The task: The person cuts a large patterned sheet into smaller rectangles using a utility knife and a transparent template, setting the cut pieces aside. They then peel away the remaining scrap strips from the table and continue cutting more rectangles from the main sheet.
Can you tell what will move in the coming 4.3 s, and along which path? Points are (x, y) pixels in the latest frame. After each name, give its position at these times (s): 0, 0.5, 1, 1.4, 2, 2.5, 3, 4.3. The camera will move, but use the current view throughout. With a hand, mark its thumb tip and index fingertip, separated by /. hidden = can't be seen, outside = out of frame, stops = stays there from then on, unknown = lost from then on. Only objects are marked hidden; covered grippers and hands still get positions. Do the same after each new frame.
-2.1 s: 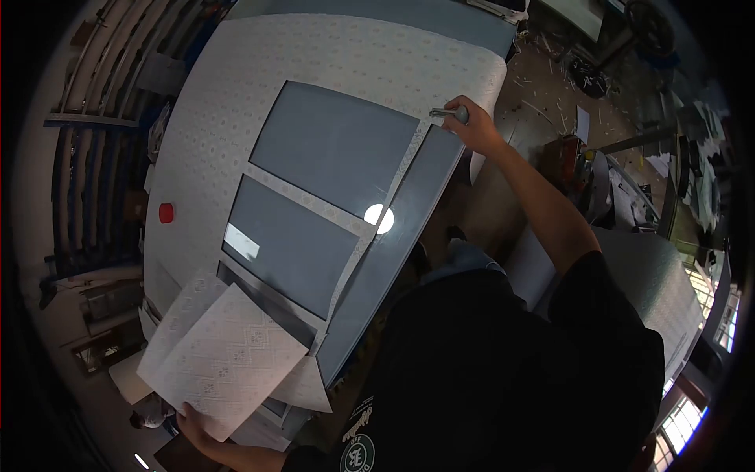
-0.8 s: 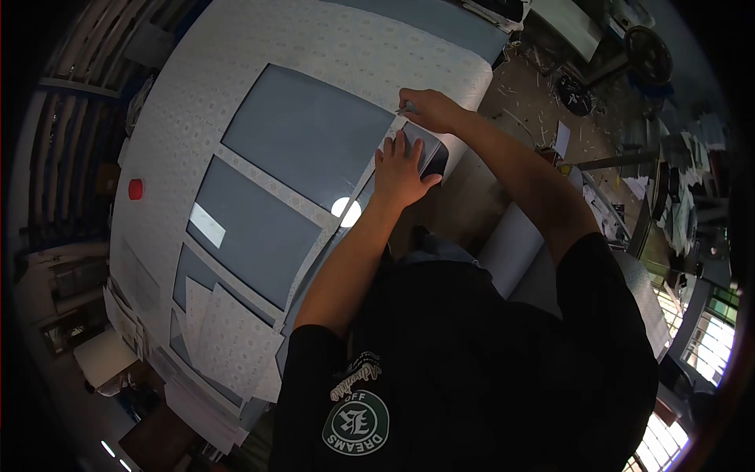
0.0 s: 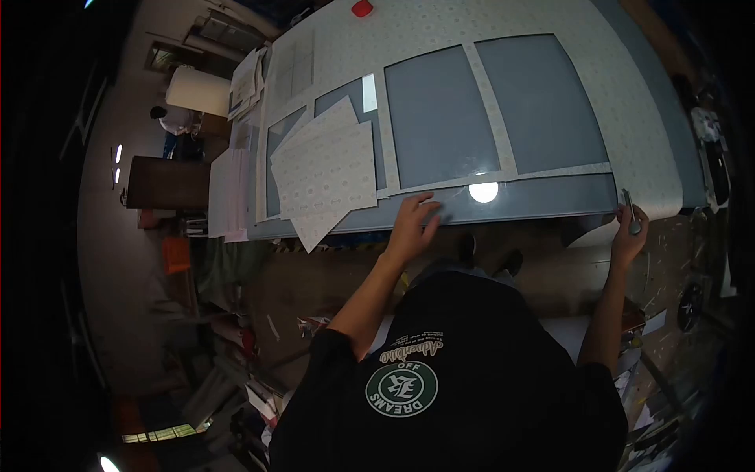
utility knife: (631, 212) (478, 153) (325, 110) (325, 121) (398, 145) (392, 156) stops
bunch of cut patterned rectangles: (327, 169) (325, 170) (325, 173) (323, 175) (323, 186) (324, 187) (287, 165) (251, 154)
left hand: (440, 221)/(440, 207) (312, 216)/(321, 220) (301, 211)/(322, 212) (281, 198)/(299, 199) (288, 189)/(291, 192) (292, 189)/(295, 191) (241, 185)/(237, 174) (225, 184)/(218, 173)
right hand: (625, 208)/(628, 203) (475, 157)/(476, 152) (327, 118)/(327, 109) (334, 130)/(333, 122) (403, 163)/(400, 149) (348, 162)/(355, 148) (308, 149)/(323, 134) (258, 163)/(256, 149)

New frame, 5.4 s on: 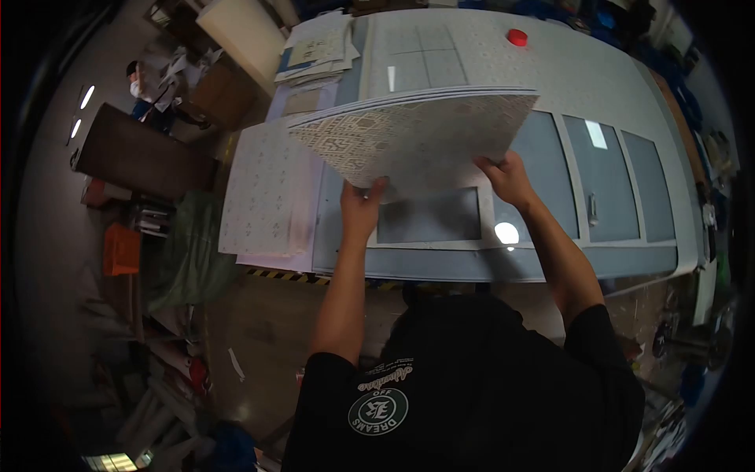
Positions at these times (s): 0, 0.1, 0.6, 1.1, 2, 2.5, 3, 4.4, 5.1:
utility knife: (592, 209) (592, 209) (592, 209) (592, 209) (592, 209) (592, 209) (590, 204) (620, 152) (633, 152)
bunch of cut patterned rectangles: (419, 139) (432, 136) (429, 84) (229, 159) (262, 190) (286, 98) stops
large patterned sheet: (549, 71) (549, 71) (549, 71) (549, 71) (549, 71) (549, 71) (549, 71) (555, 70) (570, 78)
left hand: (383, 179)/(369, 164) (382, 189)/(370, 177) (363, 213)/(355, 194) (231, 228)/(226, 223) (248, 242)/(246, 236) (260, 243)/(236, 248) (380, 206)/(357, 194) (495, 164)/(467, 169) (481, 157)/(480, 174)
right hand: (478, 162)/(475, 154) (482, 157)/(477, 153) (469, 127)/(467, 109) (465, 193)/(465, 168) (491, 222)/(487, 220) (488, 235)/(487, 228) (592, 209)/(602, 212) (617, 149)/(615, 157) (633, 146)/(629, 156)

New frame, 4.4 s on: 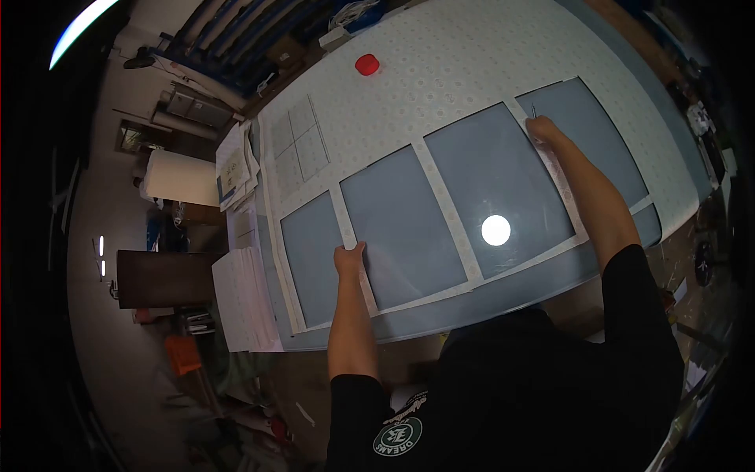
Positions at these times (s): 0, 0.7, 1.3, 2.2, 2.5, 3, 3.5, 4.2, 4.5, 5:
utility knife: (534, 118) (539, 119) (547, 112) (557, 135) (560, 136) (408, 73) (363, 78) (370, 67) (391, 74) (423, 120)
large patterned sheet: (395, 88) (402, 91) (401, 110) (407, 110) (408, 105) (390, 95) (369, 77) (356, 81) (353, 103) (351, 124)
red round weight: (367, 65) (367, 65) (367, 65) (367, 65) (367, 65) (367, 65) (354, 72) (330, 33) (330, 33) hidden
left hand: (362, 238)/(349, 247) (332, 251)/(344, 259) (346, 275)/(351, 289) (366, 276)/(372, 284) (364, 276)/(372, 288) (371, 268)/(377, 283) (368, 285)/(374, 304) (373, 279)/(379, 297) (385, 286)/(386, 294) (343, 322)/(346, 326)
right hand: (526, 120)/(532, 128) (531, 115)/(538, 126) (538, 110)/(547, 126) (549, 131)/(557, 141) (550, 136)/(558, 142) (404, 79)/(398, 70) (363, 77)/(353, 74) (372, 66)/(366, 63) (393, 74)/(388, 70) (424, 123)/(424, 114)

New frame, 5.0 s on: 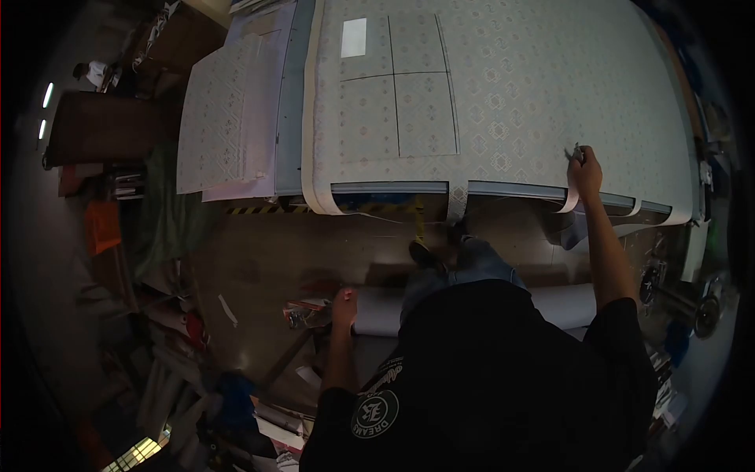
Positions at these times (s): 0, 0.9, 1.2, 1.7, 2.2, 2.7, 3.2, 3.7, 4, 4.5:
utility knife: (577, 153) (454, 132) (452, 138) (451, 140) stops
transparent template with cross lines: (394, 74) (392, 75) (391, 82) (387, 85) stops
left hand: (355, 290)/(353, 291) (347, 164)/(340, 140) (351, 179)/(350, 152) (348, 177)/(346, 159) (347, 179)/(343, 167) (349, 181)/(341, 148) stops
right hand: (576, 157)/(579, 148) (452, 139)/(453, 108) (447, 145)/(450, 115) (444, 150)/(448, 115) stops

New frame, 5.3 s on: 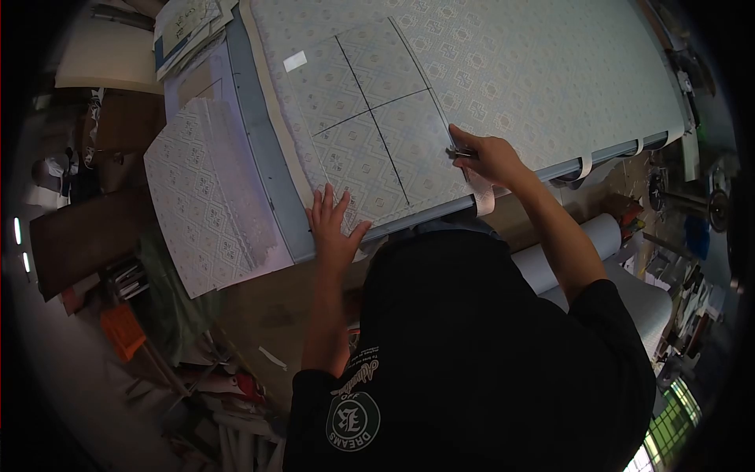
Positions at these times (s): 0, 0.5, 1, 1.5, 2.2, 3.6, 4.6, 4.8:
utility knife: (460, 153) (461, 153) (461, 153) (462, 153) (461, 152) (517, 160) (484, 190) (482, 189)
right hand: (458, 165)/(452, 125) (458, 165)/(452, 125) (457, 164)/(451, 125) (458, 165)/(452, 126) (458, 164)/(451, 125) (515, 165)/(519, 165) (480, 196)/(487, 188) (479, 195)/(485, 186)

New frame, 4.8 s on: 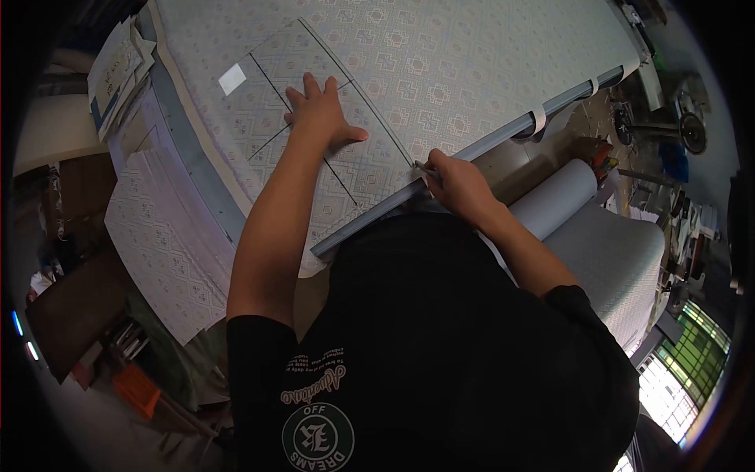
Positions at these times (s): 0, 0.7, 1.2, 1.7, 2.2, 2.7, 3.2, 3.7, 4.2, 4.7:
utility knife: (427, 171) (392, 120) (321, 32) (307, 17) (313, 4) (297, 7) (203, 79) (239, 35) (413, 143) (429, 162)
left hand: (362, 140)/(328, 79) (338, 117)/(311, 64) (328, 110)/(301, 61) (331, 109)/(301, 60) (302, 91)/(279, 57) (296, 90)/(259, 59) (296, 89)/(258, 59) (311, 101)/(285, 93) (345, 177)/(312, 144) (345, 189)/(309, 143)
right hand: (425, 178)/(430, 167) (391, 127)/(399, 122) (321, 36)/(326, 27) (306, 21)/(311, 13) (312, 11)/(311, 5) (299, 13)/(293, 9) (210, 82)/(201, 79) (238, 42)/(238, 35) (416, 151)/(407, 145) (435, 164)/(426, 161)

